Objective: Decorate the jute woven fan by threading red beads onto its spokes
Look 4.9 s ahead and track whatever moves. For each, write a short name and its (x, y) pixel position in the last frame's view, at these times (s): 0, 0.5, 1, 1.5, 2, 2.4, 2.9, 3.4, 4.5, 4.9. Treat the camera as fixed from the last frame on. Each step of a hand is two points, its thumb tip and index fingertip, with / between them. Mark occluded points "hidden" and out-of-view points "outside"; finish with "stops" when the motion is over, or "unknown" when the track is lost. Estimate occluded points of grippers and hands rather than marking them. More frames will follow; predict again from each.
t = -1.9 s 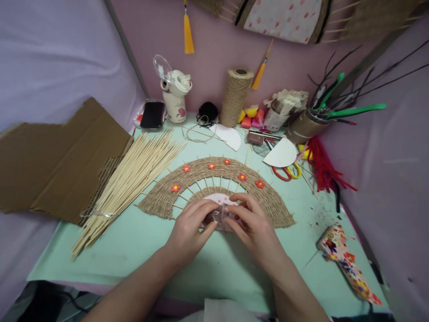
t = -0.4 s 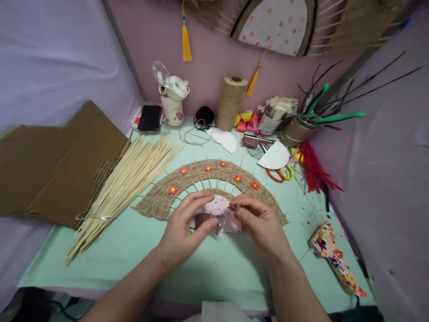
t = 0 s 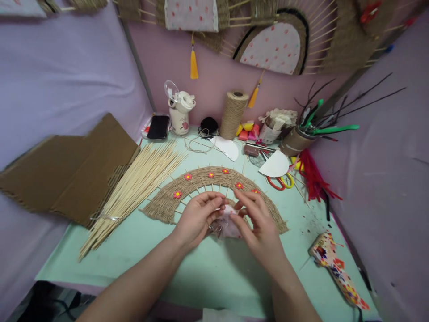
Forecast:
small rolled piece of brown clay: (222, 208) (221, 204) hidden hidden hidden hidden hidden hidden (211, 208) (208, 206)
left hand: (226, 199)/(225, 198) (222, 195)/(225, 187) (180, 181)/(212, 169) (183, 183)/(223, 176) (191, 185)/(229, 180) (177, 182)/(212, 170) (227, 235)/(251, 211) (202, 221)/(235, 193) (191, 189)/(224, 181) (190, 187)/(219, 178)
right hand: (235, 213)/(232, 192) (224, 206)/(227, 180) (191, 245)/(210, 196) (196, 242)/(213, 193) (196, 231)/(217, 185) (179, 266)/(203, 205) (272, 204)/(270, 170) (221, 252)/(241, 190) (197, 244)/(229, 188) (188, 250)/(215, 194)

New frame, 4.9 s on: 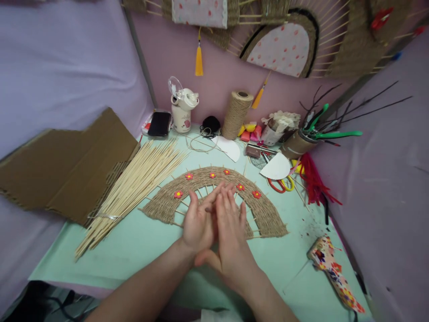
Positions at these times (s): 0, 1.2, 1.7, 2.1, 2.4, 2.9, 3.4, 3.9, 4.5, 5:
small rolled piece of brown clay: (210, 208) (217, 203) (225, 205) (227, 202) (230, 203) (231, 204) (230, 206) (231, 204) (230, 204) (231, 210)
left hand: (192, 188)/(222, 180) (201, 188)/(229, 184) (229, 204)/(228, 204) (227, 205)/(226, 205) (228, 207)/(230, 204) (228, 208)/(230, 204) (224, 206)/(227, 206) (221, 202)/(229, 198) (224, 204)/(222, 194) (236, 216)/(233, 210)
right hand: (190, 252)/(219, 196) (227, 206)/(222, 203) (232, 209)/(228, 198) (233, 209)/(232, 196) (237, 209)/(234, 198) (237, 209)/(236, 209) (237, 210)/(234, 208) (240, 208)/(236, 202) (245, 205)/(241, 198) (242, 207)/(241, 199)

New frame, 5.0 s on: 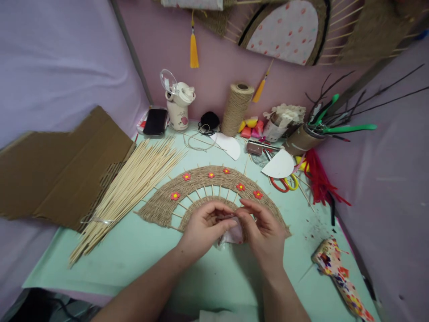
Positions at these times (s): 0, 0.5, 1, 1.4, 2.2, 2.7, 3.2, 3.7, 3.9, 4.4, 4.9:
small rolled piece of brown clay: (229, 215) (230, 212) (229, 208) (226, 206) (252, 211) (259, 211) (267, 211) (269, 206) (266, 202) (259, 199) (252, 192)
left hand: (234, 221)/(231, 214) (227, 214)/(227, 212) (222, 206)/(222, 192) (225, 208)/(223, 194) (248, 216)/(247, 202) (248, 207)/(263, 198) (259, 201)/(269, 189) (261, 200)/(269, 193) (256, 196)/(265, 189) (246, 188)/(256, 183) (246, 181)/(255, 177)
right hand: (242, 211)/(240, 202) (236, 213)/(234, 213) (235, 212)/(232, 208) (233, 214)/(230, 207) (264, 219)/(257, 215) (271, 222)/(264, 218) (280, 221)/(272, 218) (281, 217)/(273, 213) (278, 213)/(270, 210) (267, 205)/(261, 204) (261, 198)/(256, 195)

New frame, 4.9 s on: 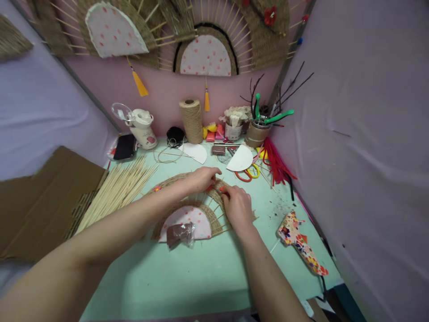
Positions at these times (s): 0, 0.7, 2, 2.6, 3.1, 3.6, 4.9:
left hand: (211, 181)/(220, 176) (210, 180)/(218, 175) (219, 193)/(222, 193) (216, 196)/(222, 195) (217, 193)/(219, 194) (217, 193)/(219, 193) (203, 224)/(213, 219)

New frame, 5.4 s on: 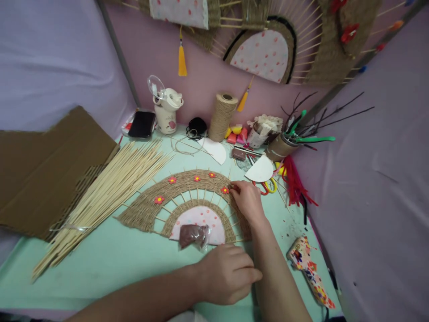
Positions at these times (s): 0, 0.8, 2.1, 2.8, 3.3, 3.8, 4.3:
small rolled piece of brown clay: (231, 188) hidden hidden hidden (236, 199) stops
left hand: (253, 283)/(259, 277) (258, 304)/(262, 292) (256, 301)/(258, 293) (254, 296)/(257, 291) (252, 287)/(260, 286) (249, 276)/(255, 276) (249, 276)/(253, 277)
right hand: (234, 189)/(229, 187) (231, 189)/(225, 190) (239, 191)/(229, 188) (237, 191)/(226, 187) (270, 193)/(257, 182) (274, 183)/(263, 173) (241, 205)/(234, 194)

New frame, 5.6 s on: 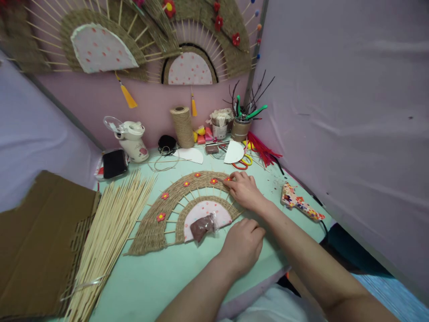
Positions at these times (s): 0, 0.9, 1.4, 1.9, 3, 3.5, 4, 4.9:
clear plastic packet of brown clay: (204, 227) (204, 227) (204, 227) (204, 227) (192, 209) (198, 211) stops
left hand: (262, 236)/(264, 237) (263, 236)/(264, 238) (263, 236)/(263, 240) (262, 236)/(262, 239) (191, 212)/(192, 202) (188, 211)/(197, 205) (190, 212)/(194, 206) (194, 212)/(195, 208)
right hand: (230, 186)/(222, 182) (237, 189)/(229, 185) (235, 189)/(229, 185) (237, 188)/(230, 185) (208, 200)/(208, 198) (208, 209)/(207, 203) (207, 203)/(198, 203) (206, 211)/(204, 212)

